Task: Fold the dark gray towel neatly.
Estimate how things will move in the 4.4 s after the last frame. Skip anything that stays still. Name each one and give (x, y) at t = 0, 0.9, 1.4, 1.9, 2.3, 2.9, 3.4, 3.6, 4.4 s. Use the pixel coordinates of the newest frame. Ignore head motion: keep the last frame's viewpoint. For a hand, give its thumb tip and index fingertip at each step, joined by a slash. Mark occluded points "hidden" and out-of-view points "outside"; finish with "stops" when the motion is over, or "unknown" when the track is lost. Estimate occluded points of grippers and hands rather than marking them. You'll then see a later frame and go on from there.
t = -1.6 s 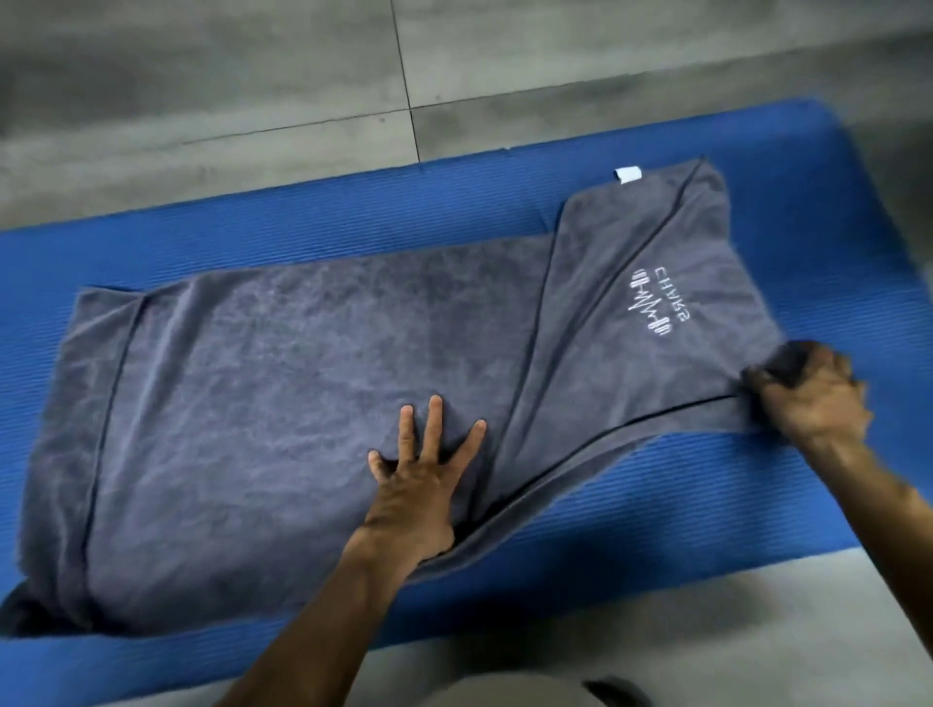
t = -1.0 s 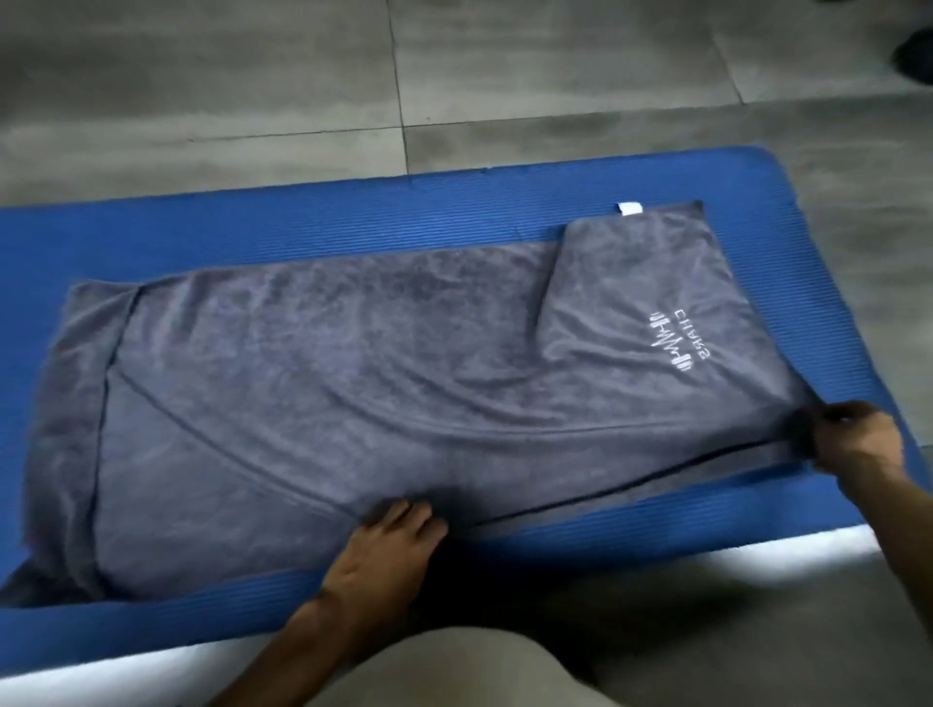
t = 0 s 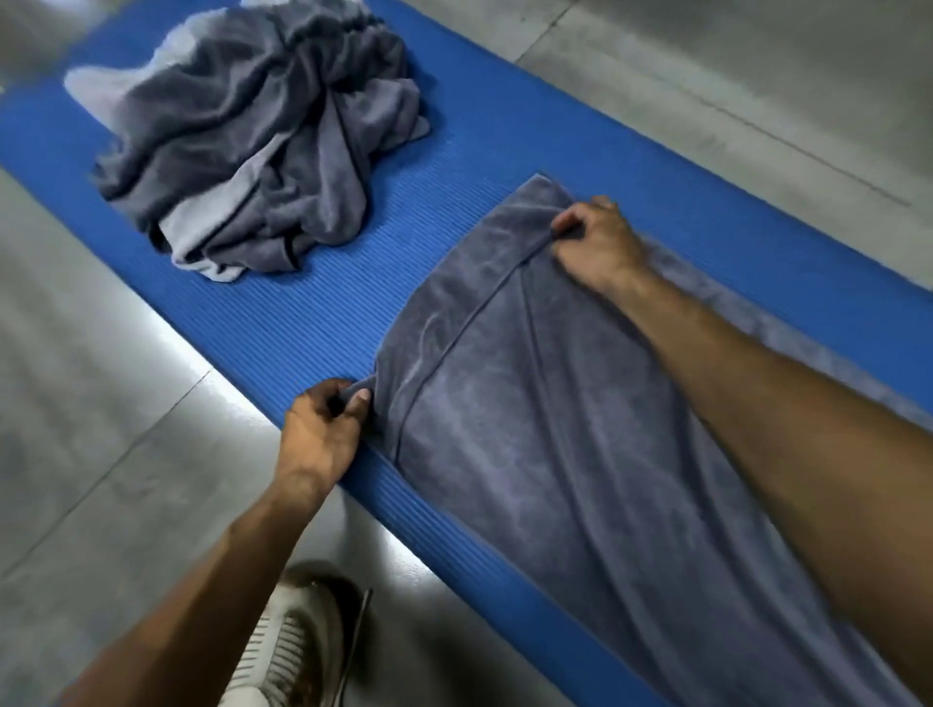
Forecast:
dark gray towel with white logo: (627, 459) (703, 473) (753, 532) (802, 530) (763, 522) (720, 509) (703, 472) (615, 438) (598, 423)
left hand: (361, 394)/(362, 397) (473, 503)/(497, 462) (764, 646)/(772, 584) outside/(918, 637) (765, 700)/(907, 630) (766, 695)/(865, 663) (496, 490)/(505, 460) (367, 408)/(359, 391) (329, 363)/(299, 338)
right hand: (556, 246)/(547, 231) (601, 533)/(593, 468) outside outside outside outside (574, 401)/(570, 368) (470, 276)/(474, 242) (450, 213)/(478, 199)

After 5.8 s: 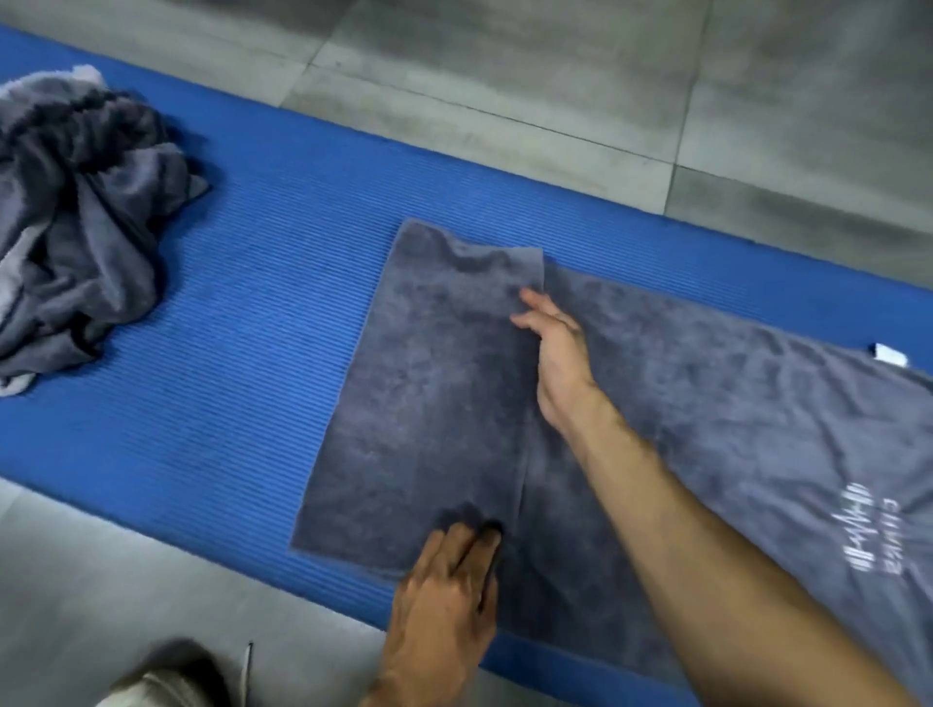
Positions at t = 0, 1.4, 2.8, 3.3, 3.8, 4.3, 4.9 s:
dark gray towel with white logo: (620, 459) (716, 493) (544, 439) (534, 434) (532, 432) (584, 453) (617, 463)
left hand: (494, 564)/(500, 521) (522, 551)/(514, 552) (206, 473)/(239, 461) (398, 527)/(386, 521) (487, 622)/(484, 591) outside/(706, 705) outside
right hand: (507, 319)/(515, 294) (573, 343)/(573, 304) (352, 244)/(350, 251) (545, 312)/(560, 283) (550, 276)/(555, 275) (758, 302)/(747, 321) (839, 353)/(833, 345)

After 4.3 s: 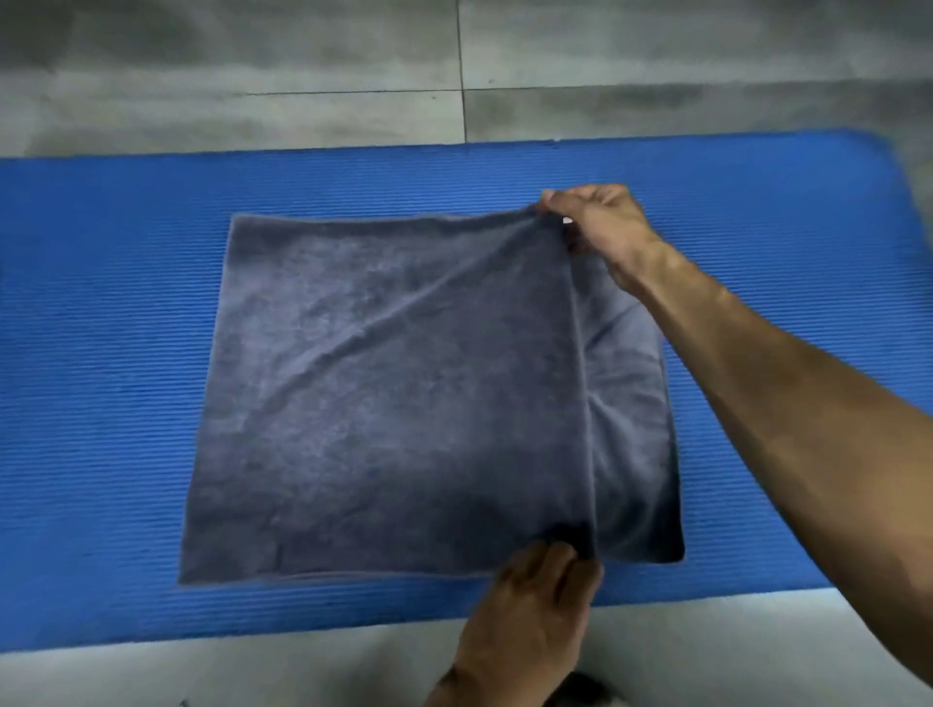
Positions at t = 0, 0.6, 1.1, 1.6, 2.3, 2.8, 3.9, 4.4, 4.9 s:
dark gray towel with white logo: (430, 394) (469, 390) (471, 389) (476, 390) (470, 385) (473, 389) (470, 454) (470, 377) (473, 360)
left hand: (577, 585)/(593, 565) (695, 602)/(696, 602) (583, 539)/(587, 510) (584, 594)/(597, 580) (397, 260)/(375, 218) (351, 490)/(337, 447) (223, 689)/(222, 670) (210, 341)/(225, 348) (310, 458)/(327, 406)
right hand: (538, 196)/(539, 217) (628, 218)/(623, 213) (615, 270)/(617, 250) (640, 276)/(643, 251) (558, 416)/(579, 374) (556, 414)/(577, 375) (700, 628)/(685, 622) (697, 309)/(665, 326) (635, 450)/(627, 417)

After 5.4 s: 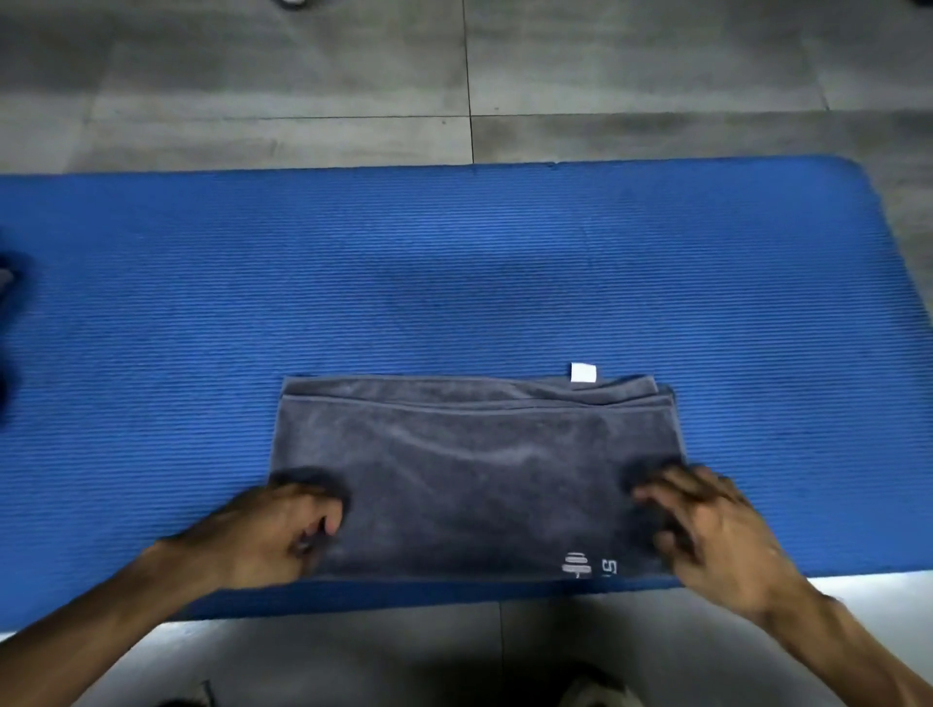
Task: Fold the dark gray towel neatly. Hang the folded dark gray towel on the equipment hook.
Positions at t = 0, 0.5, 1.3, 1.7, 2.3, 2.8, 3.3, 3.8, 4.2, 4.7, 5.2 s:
dark gray towel with white logo: (481, 478) (483, 478) (482, 459) (482, 460) (558, 453) (590, 462) (592, 460) (643, 372) hidden hidden hidden
left hand: (317, 551)/(328, 539) (322, 429)/(318, 412) (313, 418)/(281, 385) (317, 495)/(308, 464) (527, 486)/(531, 449) (525, 531)/(521, 470) (545, 525)/(554, 479) (603, 382)/(641, 331) unknown
right hand: (665, 535)/(637, 497) (640, 423)/(640, 410) (653, 389)/(661, 360) (584, 469)/(584, 440) (566, 417)/(560, 378) (673, 422)/(667, 391) (634, 472)/(663, 427) (666, 387)/(670, 348) unknown

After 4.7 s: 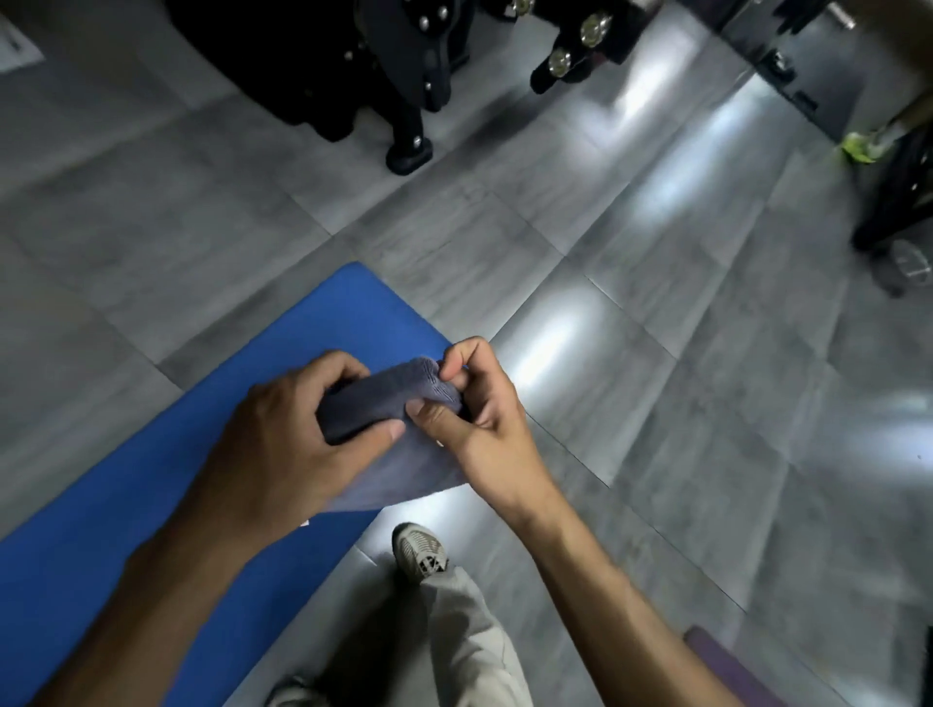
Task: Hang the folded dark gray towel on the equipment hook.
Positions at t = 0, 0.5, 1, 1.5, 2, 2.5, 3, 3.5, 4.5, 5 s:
dark gray towel with white logo: (388, 437) (429, 395) (467, 21) outside outside outside outside outside outside outside
left hand: (398, 423)/(371, 398) (466, 328)/(445, 316) outside outside outside outside outside outside outside outside
right hand: (414, 408)/(442, 384) (477, 339)/(504, 306) (512, 15)/outside outside outside outside outside outside outside outside

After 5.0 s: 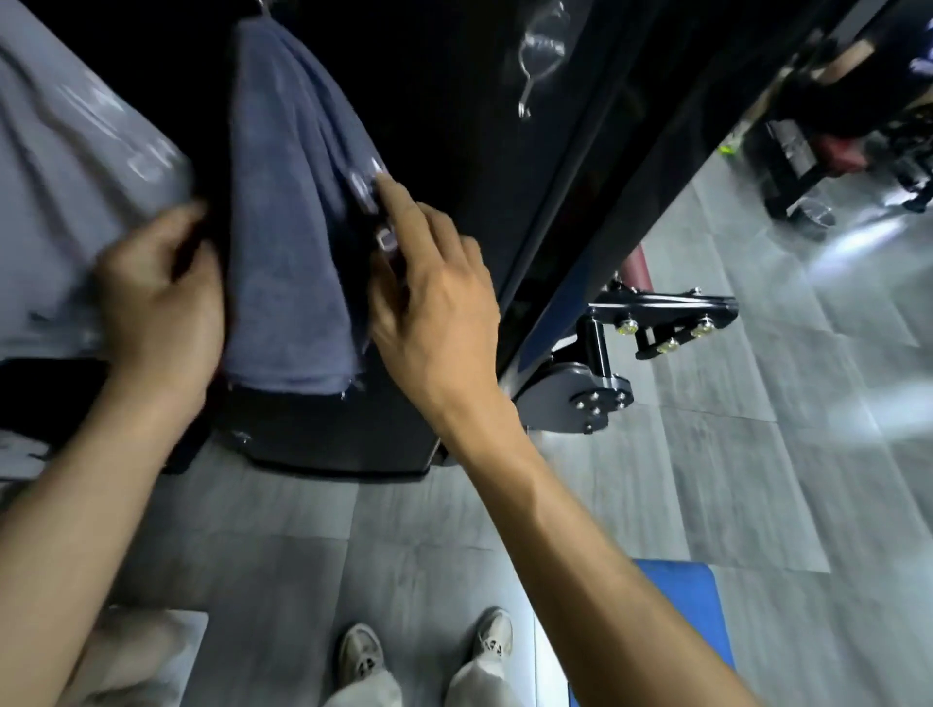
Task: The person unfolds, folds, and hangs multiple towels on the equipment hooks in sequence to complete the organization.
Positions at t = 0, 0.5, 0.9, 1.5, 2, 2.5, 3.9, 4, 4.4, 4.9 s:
left hand: (218, 233)/(246, 222) (506, 589)/(526, 569) outside outside outside outside outside outside outside outside
right hand: (384, 274)/(391, 180) (588, 663)/(580, 628) outside outside outside outside outside outside outside outside

